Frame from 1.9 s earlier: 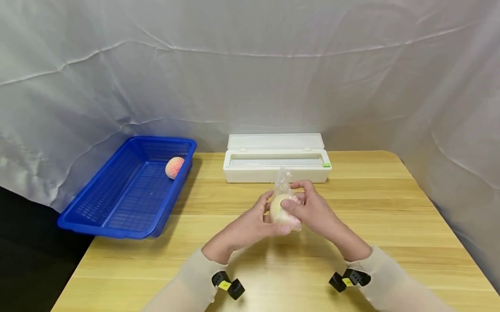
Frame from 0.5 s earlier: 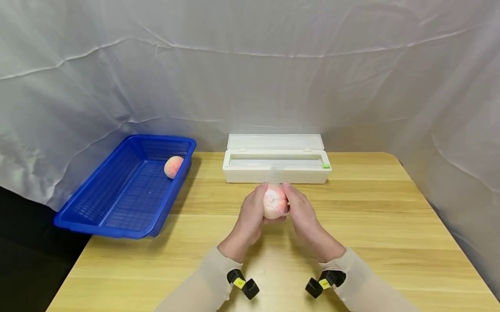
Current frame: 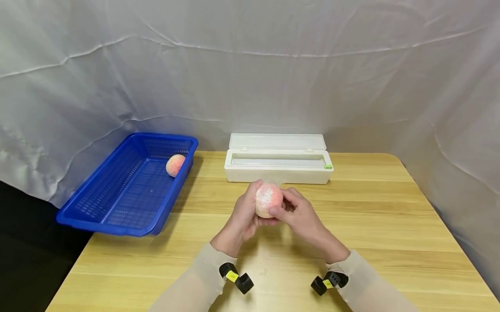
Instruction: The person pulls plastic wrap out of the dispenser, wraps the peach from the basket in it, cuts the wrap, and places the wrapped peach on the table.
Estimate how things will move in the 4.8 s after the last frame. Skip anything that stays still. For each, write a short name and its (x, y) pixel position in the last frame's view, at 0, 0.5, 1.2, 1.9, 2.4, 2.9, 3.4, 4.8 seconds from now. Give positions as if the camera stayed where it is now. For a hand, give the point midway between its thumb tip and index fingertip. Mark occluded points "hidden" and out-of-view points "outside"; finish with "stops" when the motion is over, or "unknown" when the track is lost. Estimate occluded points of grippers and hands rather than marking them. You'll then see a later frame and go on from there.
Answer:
peach in clear plastic wrap: (269, 200) (269, 203) (275, 202) (274, 203) (276, 207) (276, 206) (276, 208) (265, 201)
left hand: (270, 185) (270, 187) (274, 189) (273, 191) (280, 194) (278, 193) (277, 195) (268, 198)
right hand: (271, 201) (275, 200) (279, 193) (278, 193) (280, 190) (281, 192) (283, 195) (295, 185)

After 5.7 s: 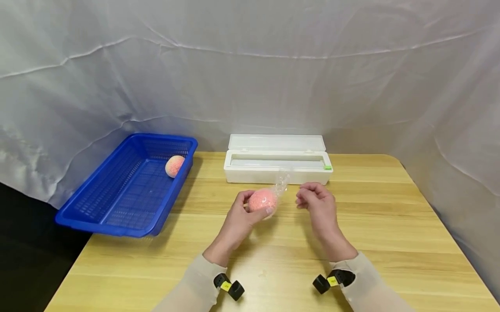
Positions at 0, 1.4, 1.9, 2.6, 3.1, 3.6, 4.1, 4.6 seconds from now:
peach in clear plastic wrap: (263, 204) (271, 213) (265, 206) (266, 210) (268, 212) (274, 218) (280, 223) (282, 217)
left hand: (265, 200) (276, 211) (270, 207) (271, 207) (272, 209) (278, 216) (283, 222) (276, 210)
right hand: (297, 191) (309, 173) (291, 189) (290, 185) (298, 184) (294, 186) (280, 199) (291, 195)

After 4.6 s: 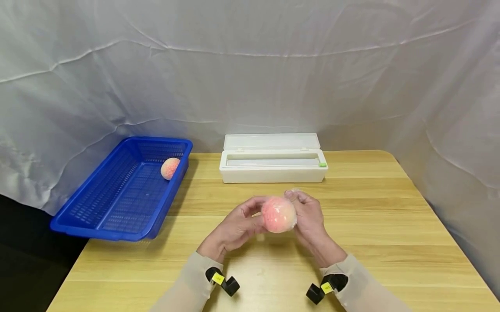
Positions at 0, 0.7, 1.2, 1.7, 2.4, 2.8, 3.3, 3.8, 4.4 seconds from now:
peach in clear plastic wrap: (278, 215) (270, 221) (269, 219) (269, 215) (268, 210) (265, 210) (264, 206) (267, 209) (263, 205)
left hand: (273, 209) (277, 214) (276, 209) (278, 202) (275, 190) (271, 190) (267, 186) stops
right hand: (286, 193) (276, 204) (275, 199) (271, 199) (274, 197) (270, 194) (271, 194) (269, 194) (269, 184)

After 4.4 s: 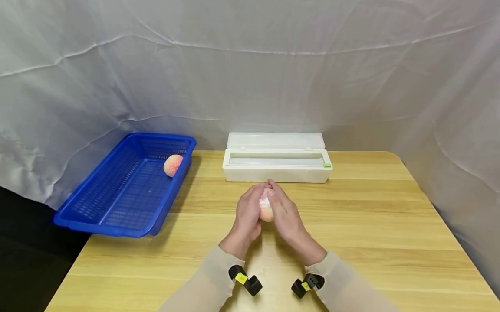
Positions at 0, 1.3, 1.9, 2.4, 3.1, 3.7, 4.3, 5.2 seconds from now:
left hand: (272, 187) (266, 187) (269, 189) (267, 189) (267, 192) (270, 193) (259, 189) (264, 189)
right hand: (272, 184) (274, 191) (273, 191) (274, 189) (271, 194) stops

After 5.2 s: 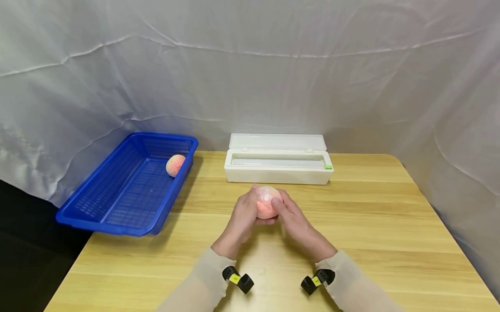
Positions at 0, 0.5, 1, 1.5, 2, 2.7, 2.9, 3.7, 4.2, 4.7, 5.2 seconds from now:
peach in clear plastic wrap: (267, 203) (266, 203) (262, 202) (258, 206) (259, 201) (261, 204) (264, 198) (267, 196) (264, 198) (267, 205) (271, 203)
left hand: (265, 190) (261, 186) (258, 187) (258, 190) (259, 186) (261, 187) (259, 183) (257, 184) (261, 187) (263, 191) (274, 200)
right hand: (270, 195) (262, 200) (260, 202) (258, 206) (261, 204) (261, 203) (265, 201) (272, 196) (276, 193) (266, 207) (274, 203)

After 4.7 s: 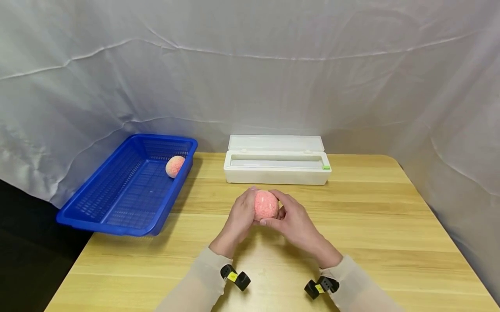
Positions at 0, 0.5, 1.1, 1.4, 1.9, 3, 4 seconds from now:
peach in clear plastic wrap: (266, 205) (270, 203) (307, 203) (343, 199) (360, 198) (356, 198) hidden
left hand: (262, 191) (273, 200) (262, 207) (260, 212) (261, 212) (242, 193) (245, 172)
right hand: (265, 207) (273, 203) (308, 202) (344, 198) (360, 197) (355, 184) (308, 172)

